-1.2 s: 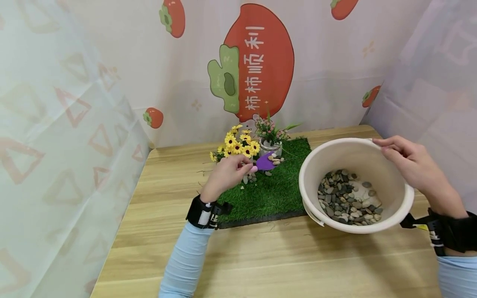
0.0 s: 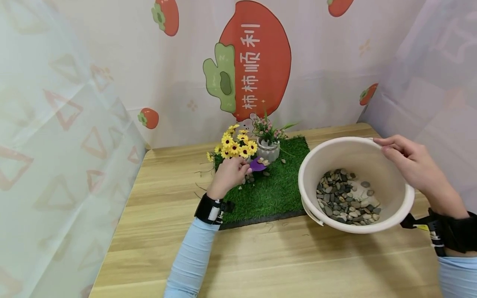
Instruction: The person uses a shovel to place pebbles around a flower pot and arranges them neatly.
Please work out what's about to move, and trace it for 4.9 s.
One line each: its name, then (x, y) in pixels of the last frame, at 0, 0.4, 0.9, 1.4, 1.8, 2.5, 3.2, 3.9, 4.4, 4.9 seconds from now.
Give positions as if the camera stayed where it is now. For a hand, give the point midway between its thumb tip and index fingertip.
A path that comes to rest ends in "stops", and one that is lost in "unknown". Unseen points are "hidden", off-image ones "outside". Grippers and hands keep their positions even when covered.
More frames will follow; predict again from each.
purple shovel with pink handle: (255, 166) (257, 168) (257, 165) (257, 170) (259, 173) (266, 170) (266, 158) (274, 158) (289, 170) (294, 172)
left hand: (245, 168) (250, 168) (249, 167) (249, 172) (250, 172) (254, 178) (252, 168) (256, 169) (268, 177) (276, 178)

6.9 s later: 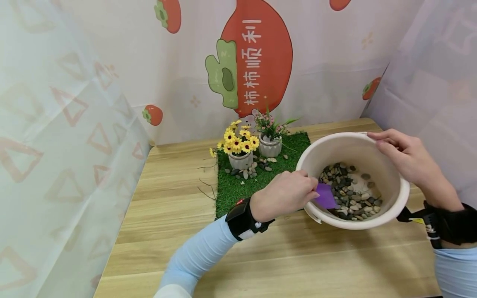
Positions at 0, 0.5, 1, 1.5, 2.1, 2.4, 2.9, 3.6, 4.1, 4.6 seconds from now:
purple shovel with pink handle: (322, 195) (335, 201) (338, 205) (341, 206) (346, 206) (352, 201) (358, 205) (358, 190) (355, 181) (354, 178)
scoopful of pebbles: hidden hidden hidden hidden hidden hidden (371, 202) (374, 189) (371, 177) (370, 173)
left hand: (312, 196) (326, 200) (329, 206) (322, 203) (328, 205) (335, 205) (340, 204) (345, 197) (345, 187) (342, 185)

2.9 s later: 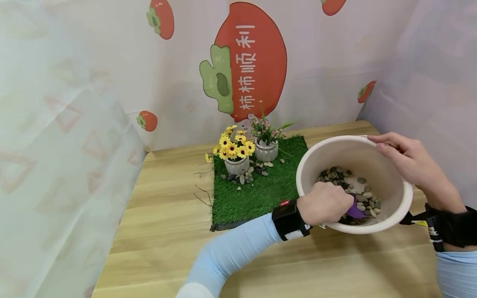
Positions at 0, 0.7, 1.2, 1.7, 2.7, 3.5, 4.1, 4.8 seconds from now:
purple shovel with pink handle: (355, 209) (355, 194) (352, 185) (351, 182) (336, 182) (306, 159) (275, 156) (267, 163)
scoopful of pebbles: (367, 206) (370, 193) (367, 181) (367, 176) (354, 175) (321, 152) (287, 148) (277, 156)
left hand: (337, 209) (342, 201) (341, 192) (338, 190) (321, 190) (290, 168) (263, 165) (255, 171)

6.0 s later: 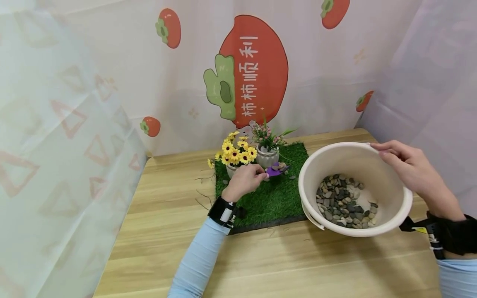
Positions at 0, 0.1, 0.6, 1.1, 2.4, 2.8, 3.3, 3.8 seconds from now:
purple shovel with pink handle: (272, 172) (273, 173) (274, 170) (278, 172) (281, 165) (282, 165) (282, 166) (277, 168)

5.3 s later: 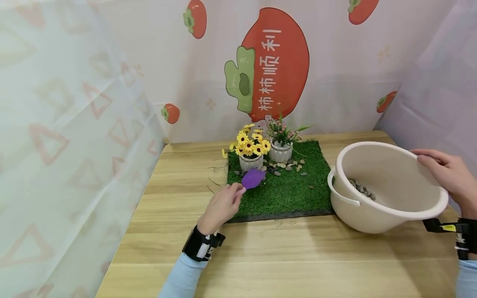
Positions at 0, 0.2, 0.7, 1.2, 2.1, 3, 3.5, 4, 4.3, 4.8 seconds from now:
purple shovel with pink handle: (250, 181) (237, 183) (213, 181) (196, 175) (189, 174) (196, 176) (196, 176) (196, 181) stops
left hand: (239, 192) (227, 195) (204, 193) (191, 185) (184, 186) (190, 190) (195, 187) (216, 175) (248, 170) (317, 172)
right hand: (410, 152) (410, 153) (411, 153) (412, 154) (412, 153) (414, 155) (414, 155) (420, 154) (431, 155) (432, 160)

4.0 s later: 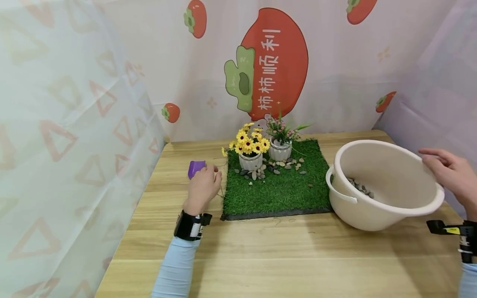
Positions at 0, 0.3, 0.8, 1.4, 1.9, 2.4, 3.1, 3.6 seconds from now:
beige plastic bucket: (384, 185) (384, 185) (384, 185) (386, 185) (386, 185) (385, 184) (387, 163) (378, 147)
left hand: (215, 173) (247, 167) (315, 169) (361, 185) (358, 199) (357, 197) (359, 170) (352, 150)
right hand: (417, 152) (428, 153) (429, 158) (436, 165) (431, 170) (430, 167) (435, 145) (425, 131)

